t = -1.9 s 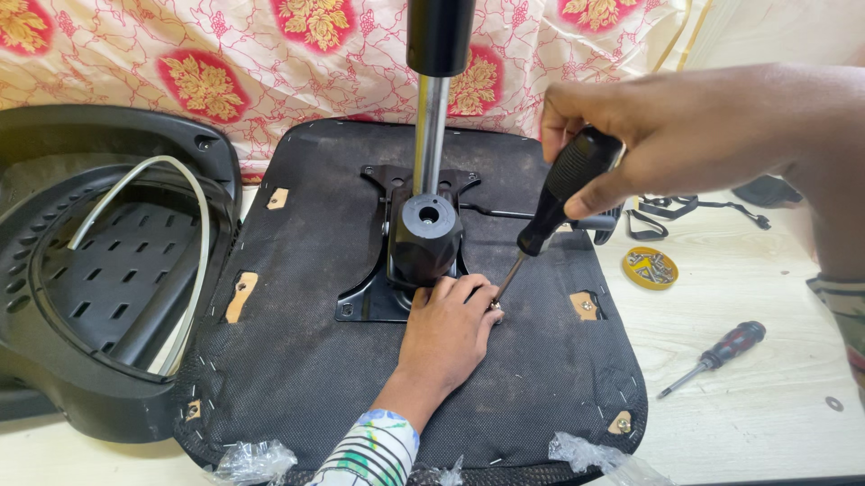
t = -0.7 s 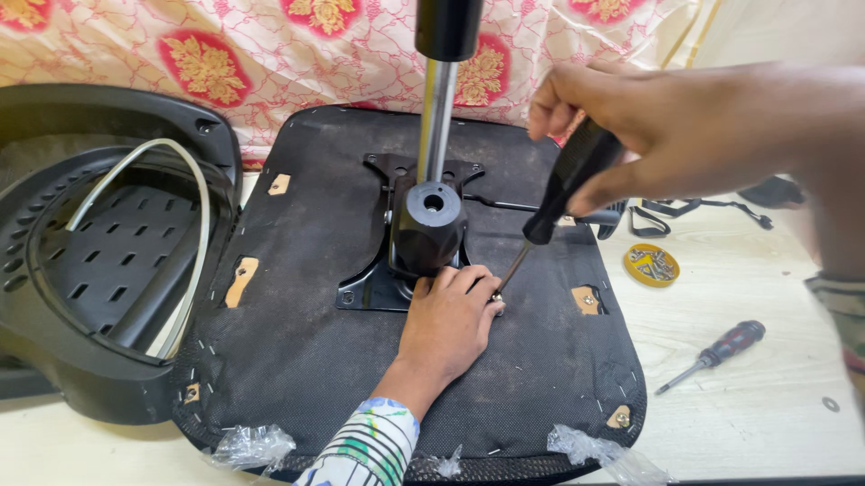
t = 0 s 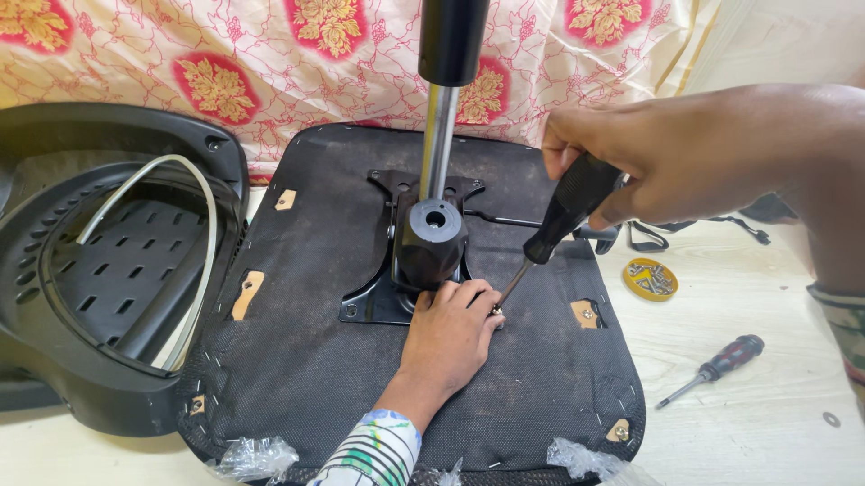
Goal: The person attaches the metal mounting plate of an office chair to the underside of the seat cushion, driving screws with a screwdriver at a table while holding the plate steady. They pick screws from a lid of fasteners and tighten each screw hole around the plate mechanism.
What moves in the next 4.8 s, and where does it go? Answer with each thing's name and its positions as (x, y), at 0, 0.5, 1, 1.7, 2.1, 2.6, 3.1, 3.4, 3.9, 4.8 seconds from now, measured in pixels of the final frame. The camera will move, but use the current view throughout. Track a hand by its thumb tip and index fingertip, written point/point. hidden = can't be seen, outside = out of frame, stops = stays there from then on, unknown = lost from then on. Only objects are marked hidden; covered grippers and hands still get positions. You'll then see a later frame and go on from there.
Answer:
left hand: (502, 322)/(497, 298) (502, 323)/(498, 300) (504, 323)/(500, 299) (504, 322)/(498, 298) (504, 321)/(499, 299) (504, 321)/(500, 299) (504, 322)/(499, 300) (503, 323)/(497, 300) (506, 329)/(497, 299) (514, 337)/(494, 276)
right hand: (592, 224)/(573, 174) (573, 221)/(564, 170) (585, 219)/(566, 161) (567, 195)/(617, 179) (596, 220)/(579, 172) (584, 229)/(569, 184) (565, 240)/(548, 177) (548, 191)/(584, 172) (570, 171)/(593, 163) (600, 169)/(604, 165)

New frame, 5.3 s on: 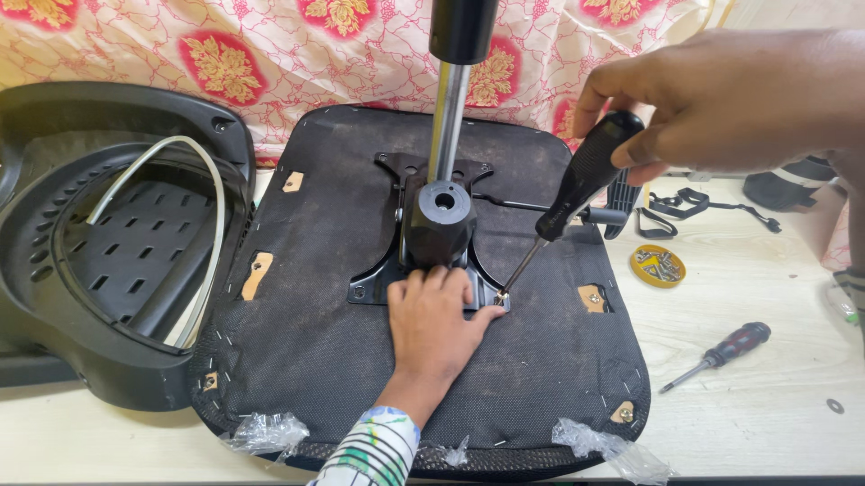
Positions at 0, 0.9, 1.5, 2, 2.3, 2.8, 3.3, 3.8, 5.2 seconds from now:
black-handled screwdriver: (569, 201) (566, 202) (566, 212) (564, 209) (559, 206) (558, 209) (560, 210) (554, 206) (544, 226)
left hand: (505, 312)/(465, 303) (493, 316)/(462, 288) (488, 312)/(434, 291) (493, 315)/(401, 239) (493, 314)/(401, 238) (492, 314)/(399, 239) (493, 314)/(399, 242) (494, 314)/(402, 239) (483, 311)/(393, 236)
right hand: (609, 172)/(597, 144) (586, 178)/(568, 149) (587, 203)/(584, 157) (587, 202)/(578, 169) (578, 195)/(574, 160) (566, 186)/(625, 176) (603, 193)/(574, 167) (564, 188)/(541, 155) (548, 215)/(585, 185)

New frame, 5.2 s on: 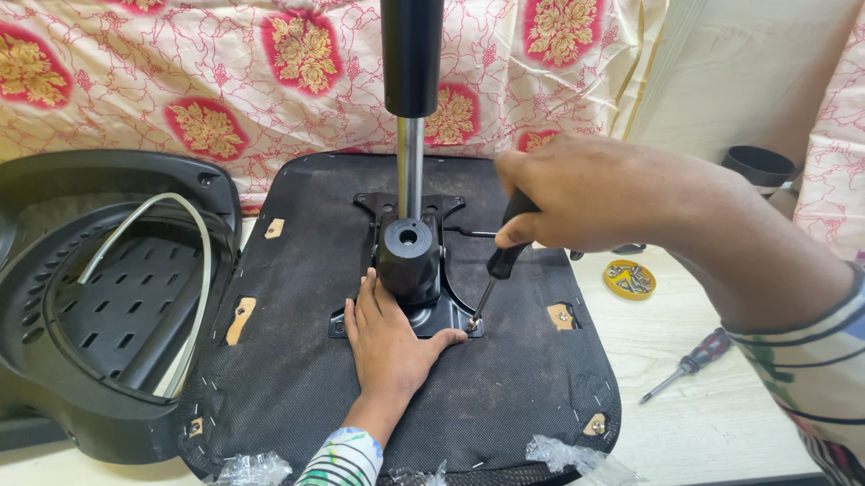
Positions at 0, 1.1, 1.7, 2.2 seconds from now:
black-handled screwdriver: (507, 251) (525, 250) (527, 252) (534, 254)
right hand: (508, 241)/(541, 211) (536, 258)/(523, 204) (538, 268)/(523, 207) (545, 257)/(556, 206)

